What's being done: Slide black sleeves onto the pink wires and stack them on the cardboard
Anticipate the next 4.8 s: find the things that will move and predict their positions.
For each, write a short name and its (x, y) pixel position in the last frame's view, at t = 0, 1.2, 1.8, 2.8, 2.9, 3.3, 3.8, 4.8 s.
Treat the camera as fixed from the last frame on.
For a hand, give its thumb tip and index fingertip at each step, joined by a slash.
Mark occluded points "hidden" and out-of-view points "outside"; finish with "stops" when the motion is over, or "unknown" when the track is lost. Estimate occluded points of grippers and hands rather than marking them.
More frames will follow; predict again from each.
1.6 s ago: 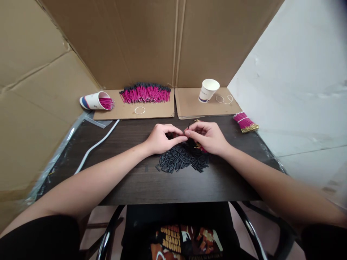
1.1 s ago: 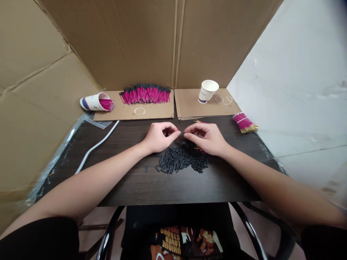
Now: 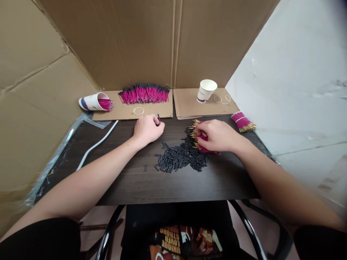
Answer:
left hand: (161, 125)/(159, 127) (159, 122)/(157, 124) (175, 143)/(173, 141) (180, 145)/(179, 147) (180, 143)/(179, 144) (178, 130)/(177, 131) (178, 130)/(176, 131) (180, 132)/(179, 133)
right hand: (201, 139)/(201, 138) (198, 135)/(201, 137) (194, 128)/(195, 130) (190, 130)/(186, 131) (189, 131)/(185, 131) (190, 130)/(186, 131) (191, 130)/(187, 133) (189, 133)/(185, 134)

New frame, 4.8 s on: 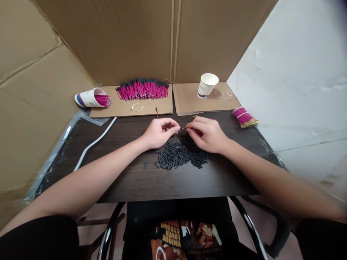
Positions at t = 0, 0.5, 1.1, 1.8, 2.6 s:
small black sleeve: (180, 129) (180, 130) (181, 130) (182, 130) (190, 120)

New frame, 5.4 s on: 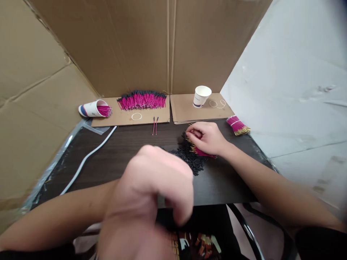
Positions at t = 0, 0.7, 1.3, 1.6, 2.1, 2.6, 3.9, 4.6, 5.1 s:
right hand: (190, 133)/(189, 135) (198, 137)/(198, 137) (195, 136)/(199, 138) (194, 136)/(196, 139) (191, 133)/(193, 135) (187, 137)/(186, 137) (187, 135)/(184, 136) (187, 136)/(183, 138) (185, 138)/(182, 140)

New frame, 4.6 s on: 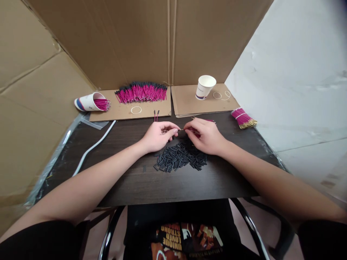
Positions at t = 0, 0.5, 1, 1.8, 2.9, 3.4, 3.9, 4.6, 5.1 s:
pink wire with gold tip: (183, 129) (183, 132) (182, 132) (182, 132) (184, 129) (167, 120) (154, 113) (154, 117) (154, 116)
small black sleeve: (178, 129) (180, 132) (180, 132) (181, 132) (186, 124) (168, 115) (153, 108) (153, 112) (155, 111)
left hand: (178, 131)/(180, 131) (179, 133)/(182, 133) (179, 133)/(181, 133) (181, 133)/(180, 129) (182, 134)/(182, 133) (178, 131)/(176, 133) (156, 120)/(153, 124) (159, 121)/(152, 123) (156, 121)/(153, 123)
right hand: (189, 130)/(185, 132) (187, 133)/(184, 135) (187, 132)/(183, 135) (186, 133)/(183, 135) (183, 131)/(184, 131) (182, 133)/(182, 130) (184, 137)/(182, 135) (184, 139)/(183, 138) (184, 138)/(182, 138)

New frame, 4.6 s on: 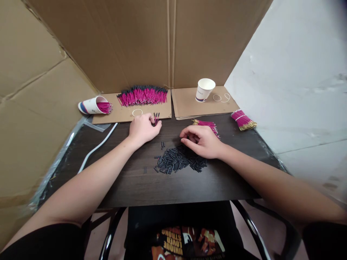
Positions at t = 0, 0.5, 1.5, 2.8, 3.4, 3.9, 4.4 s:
left hand: (160, 123)/(153, 126) (157, 123)/(154, 125) (126, 100)/(125, 102) (172, 131)/(168, 131) (185, 133)/(187, 127) (181, 134)/(185, 132) (179, 132)/(179, 132)
right hand: (184, 140)/(183, 140) (184, 140)/(183, 140) (184, 140)/(183, 140) (198, 125)/(198, 124) (195, 118)/(193, 120) (188, 124)/(184, 122) (189, 123)/(183, 122)

